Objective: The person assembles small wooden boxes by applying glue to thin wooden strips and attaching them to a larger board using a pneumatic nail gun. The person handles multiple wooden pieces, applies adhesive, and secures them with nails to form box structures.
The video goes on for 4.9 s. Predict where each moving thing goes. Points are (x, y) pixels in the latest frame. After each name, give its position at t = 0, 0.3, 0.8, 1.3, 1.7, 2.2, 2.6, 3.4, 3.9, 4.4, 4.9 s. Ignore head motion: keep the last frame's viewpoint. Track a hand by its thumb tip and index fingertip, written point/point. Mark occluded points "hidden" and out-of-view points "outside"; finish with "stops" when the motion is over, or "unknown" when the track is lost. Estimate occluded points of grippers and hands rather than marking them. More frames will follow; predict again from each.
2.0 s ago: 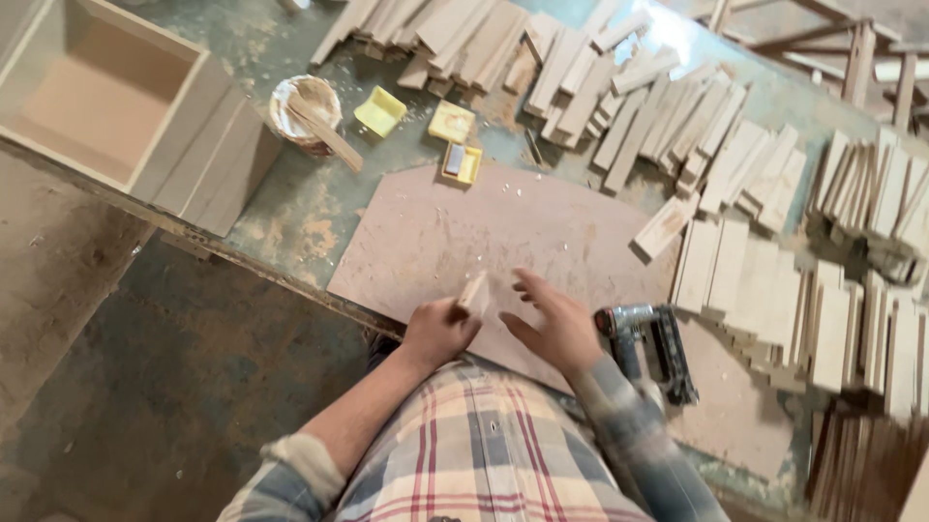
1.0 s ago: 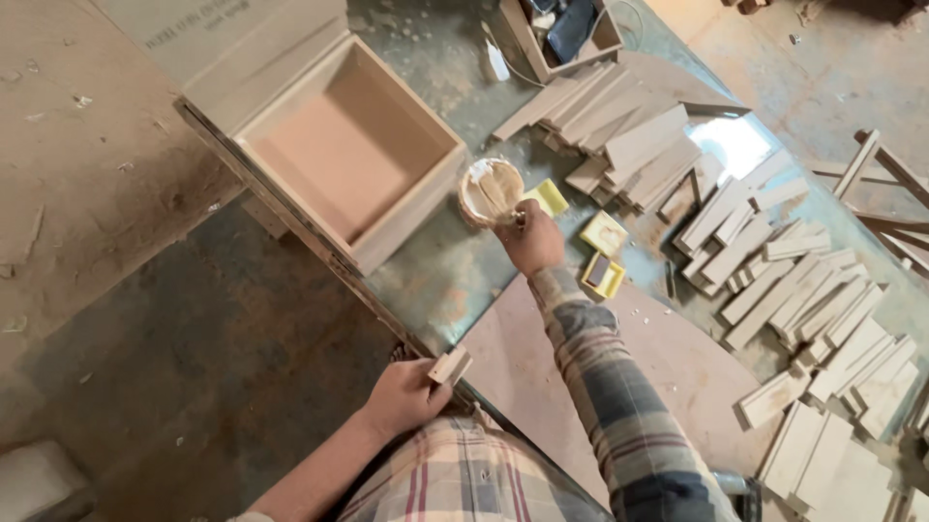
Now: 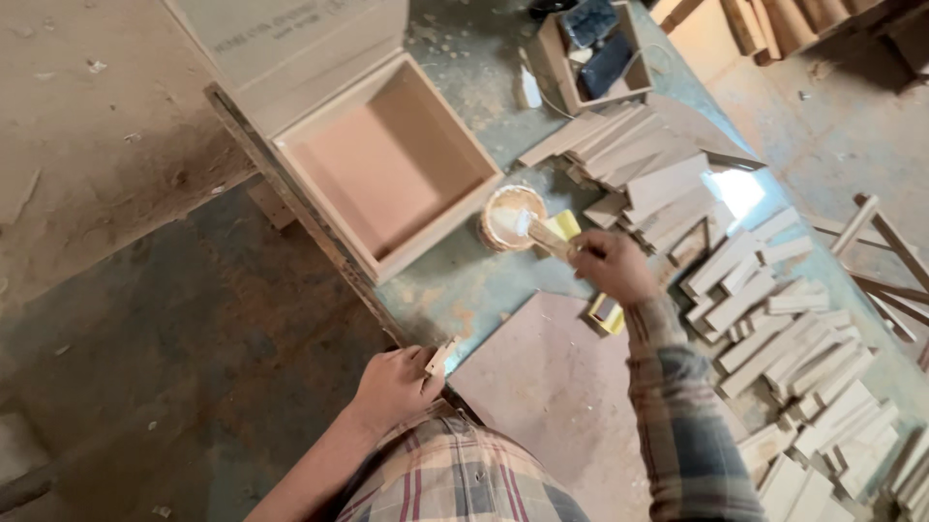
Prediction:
wooden glue spreader stick: (552, 241) (579, 353) (608, 450) (611, 445) (636, 442) (614, 458) (585, 462) (629, 445) (627, 460) (640, 467) (654, 449)
grooved wooden strip: (440, 358) (516, 351) (585, 398) (587, 400) (587, 406) (590, 408) (584, 396) (581, 359) (583, 362) (584, 364) (585, 371)
grooved wooden strip: (443, 361) (510, 349) (564, 388) (565, 389) (562, 393) (565, 395) (560, 384) (555, 351) (556, 354) (556, 356) (557, 362)
left hand: (442, 372)/(435, 362) (492, 363)/(478, 355) (552, 400)/(534, 380) (547, 403)/(537, 376) (550, 405)/(538, 378) (548, 403)/(536, 382) (544, 393)/(537, 374) (529, 333)/(540, 353) (530, 336)/(542, 357) (532, 336)/(544, 356) (534, 342)/(544, 365)
right hand: (569, 253)/(568, 247) (595, 369)/(588, 365) (618, 460)/(616, 443) (611, 458)/(608, 442) (635, 454)/(636, 439) (612, 465)/(610, 452) (589, 474)/(585, 460) (616, 447)/(612, 435) (620, 453)/(620, 444) (623, 459)/(624, 449) (638, 446)/(640, 438)

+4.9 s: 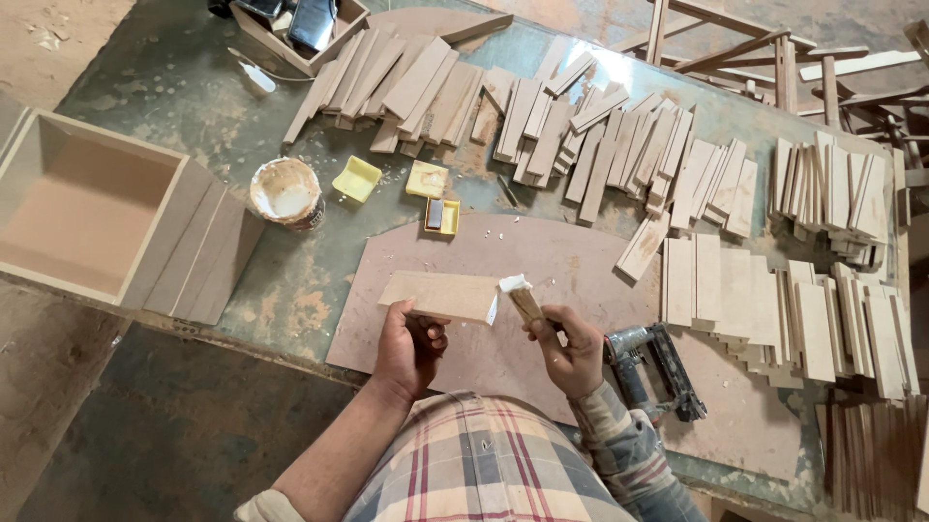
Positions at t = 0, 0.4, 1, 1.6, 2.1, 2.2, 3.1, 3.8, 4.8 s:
wooden glue spreader stick: (531, 315) (528, 316) (416, 290) (338, 235) stops
grooved wooden strip: (438, 294) (433, 295) (304, 373) (273, 346) (434, 288) (446, 311) (388, 319) stops
grooved wooden strip: (438, 302) (433, 303) (334, 374) (351, 365) (532, 314) (554, 336) (493, 373) (503, 376) (484, 393)
thin brown square panel: hidden hidden hidden hidden hidden hidden outside (796, 421) (498, 418)
left hand: (409, 299)/(429, 311) (404, 304)/(426, 319) (321, 384)/(343, 389) (342, 371)/(344, 362) (432, 320)/(420, 326) (432, 337)/(421, 335) (463, 394)/(475, 352) (469, 388)/(485, 380) (435, 399)/(434, 390)
right hand: (538, 320)/(536, 312) (535, 324)/(533, 316) (438, 292)/(431, 283) (383, 278)/(384, 249) (535, 315)/(517, 298) (553, 338)/(535, 331) outside (850, 473)/(840, 475) (540, 426)/(531, 403)

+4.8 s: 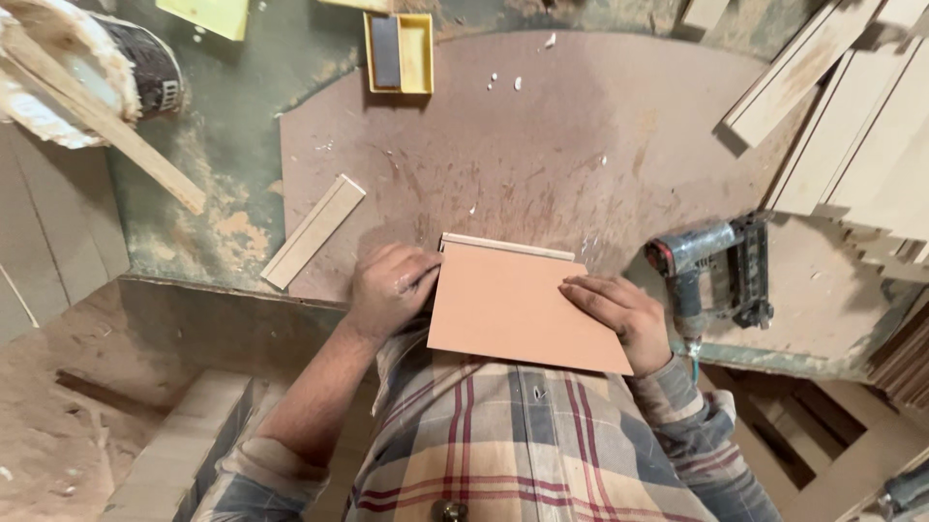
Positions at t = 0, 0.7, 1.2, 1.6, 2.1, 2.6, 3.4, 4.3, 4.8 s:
grooved wooden strip: (314, 232) (314, 232) (314, 232) (314, 232) (314, 232) (314, 232) (314, 232) (802, 385) (629, 192)
grooved wooden strip: (507, 246) (513, 249) (514, 254) (518, 254) (514, 250) (515, 246) (537, 262) stops
thin brown square panel: (520, 307) (523, 312) (521, 316) (522, 320) (521, 317) (515, 317) (517, 312) (616, 422) (576, 223)
left hand: (439, 269)/(437, 261) (438, 271)/(435, 265) (435, 263)/(436, 250) (434, 264)/(440, 253) (433, 261)/(435, 254) (429, 269)/(439, 259) (426, 272)/(424, 235) outside (465, 222)/(469, 191)
right hand: (573, 321)/(567, 288) (572, 324)/(566, 289) (570, 325)/(564, 291) (573, 327)/(565, 294) (572, 320)/(566, 290) (571, 316)/(564, 290) (575, 295)/(578, 268) (676, 450)/(718, 446) (627, 247)/(633, 229)

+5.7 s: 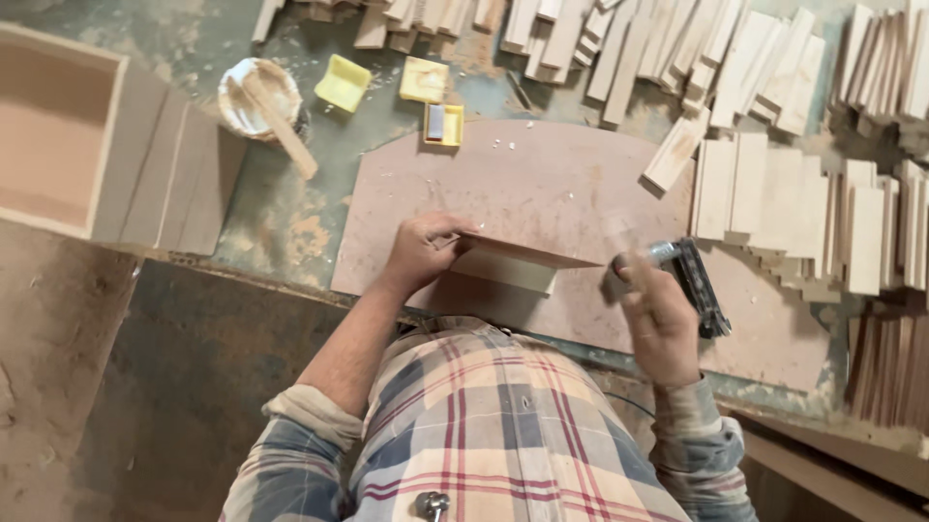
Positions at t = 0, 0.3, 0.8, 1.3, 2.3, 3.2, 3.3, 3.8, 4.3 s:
grooved wooden strip: (624, 254) (519, 250) (509, 247) (507, 242) (528, 253) stops
thin brown square panel: (531, 252) (468, 242) (457, 244) (454, 240) hidden (527, 221) stops
pale wooden side strip: hidden hidden hidden hidden hidden (773, 139) (797, 150) (644, 264) (635, 236)
pale wooden side strip: hidden hidden hidden hidden hidden hidden hidden (369, 29) outside
narrow pale wooden strip: hidden hidden hidden hidden hidden (761, 135) (787, 114) stops
left hand: (469, 241)/(472, 228) (457, 241)/(472, 230) (460, 244)/(470, 234) (461, 242)/(470, 229) (399, 289)/(400, 280) (335, 204)/(336, 193) (389, 145)/(380, 134) (413, 39)/(408, 34) outside
right hand: (626, 288)/(625, 256) (554, 275)/(530, 242) (545, 269)/(514, 242) (546, 265)/(511, 238) (716, 197)/(717, 204) (767, 152)/(777, 150) (813, 144)/(812, 147) (640, 257)/(654, 240) (632, 239)/(632, 226)

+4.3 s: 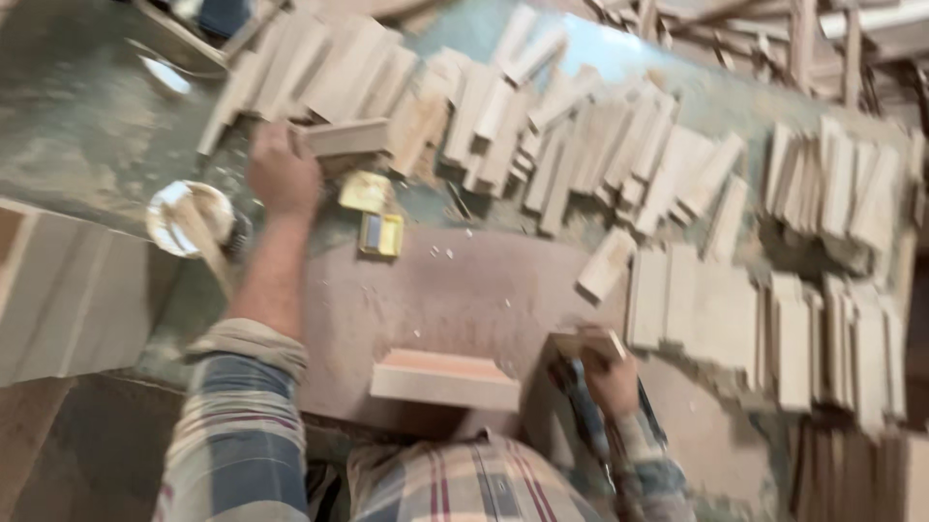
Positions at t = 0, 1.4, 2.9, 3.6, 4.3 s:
grooved wooden strip: (444, 387) (444, 387) (441, 416) (450, 406) (453, 331)
thin brown square panel: (443, 364) hidden hidden hidden (467, 365)
pale wooden side strip: (586, 345) (549, 400) (546, 388) (551, 387) (499, 347)
pale wooden side strip: (345, 139) (334, 387) (380, 379) (386, 382) (451, 371)
wide grooved wooden strip: (348, 148) (280, 242) stops
left hand: (301, 132)/(288, 124) (340, 387)/(343, 367) (366, 383)/(381, 366) (385, 382)/(395, 372) (445, 386)/(447, 374)
right hand: (584, 348)/(583, 335) (515, 399)/(516, 387) (497, 413)/(503, 409) (506, 408)/(507, 405) (473, 444)/(498, 423)

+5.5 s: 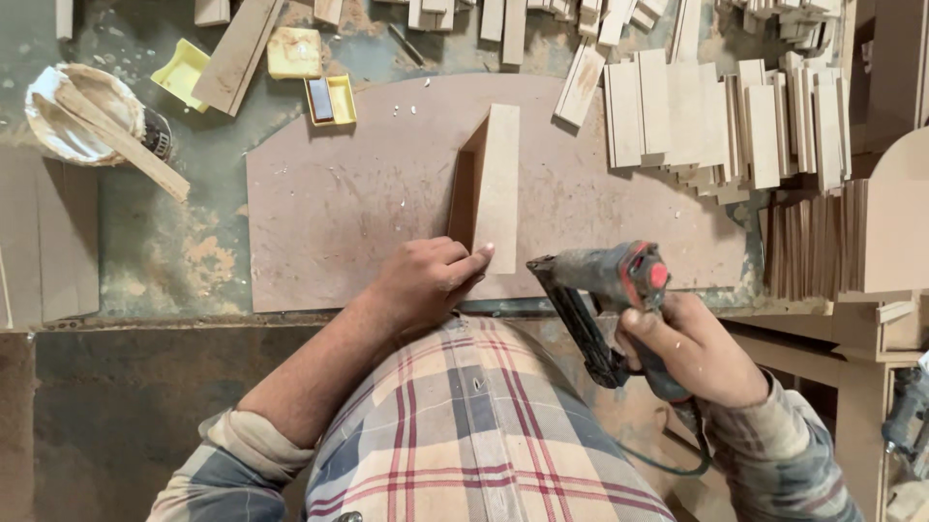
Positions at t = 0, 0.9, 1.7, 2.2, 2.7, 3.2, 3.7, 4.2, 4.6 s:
grooved wooden strip: (475, 138) (481, 140) (483, 142) (489, 145) (451, 125) (419, 92) hidden hidden hidden
thin brown square panel: (476, 196) (485, 198) (489, 197) (495, 195) (450, 198) (434, 171) (410, 192) (416, 196) (405, 191)
pale wooden side strip: (499, 188) (511, 193) (518, 189) (523, 194) (513, 171) (503, 151) hidden hidden hidden
pale wooden side strip: (460, 196) (460, 199) (461, 200) (465, 197) (412, 190) (363, 184) (440, 183) (444, 182) (435, 180)
grey pneumatic nail gun: (610, 304) (593, 310) (593, 309) (583, 308) (613, 212) (617, 224) (617, 224) (621, 206) (604, 223)
left hand: (477, 274)/(491, 253) (487, 273)/(504, 255) (494, 281)/(508, 256) (495, 289)/(517, 259) (427, 275)/(401, 228) (383, 240)/(387, 221) (472, 282)/(460, 245) (466, 271)/(462, 240) (465, 262)/(453, 236)
right hand: (629, 311)/(634, 343) (610, 315)/(622, 357) (607, 313)/(614, 350) (595, 315)/(610, 358) (591, 220)/(622, 215) (510, 240)/(514, 195) (482, 272)/(463, 247) (568, 217)/(598, 188) (596, 225)/(617, 211)

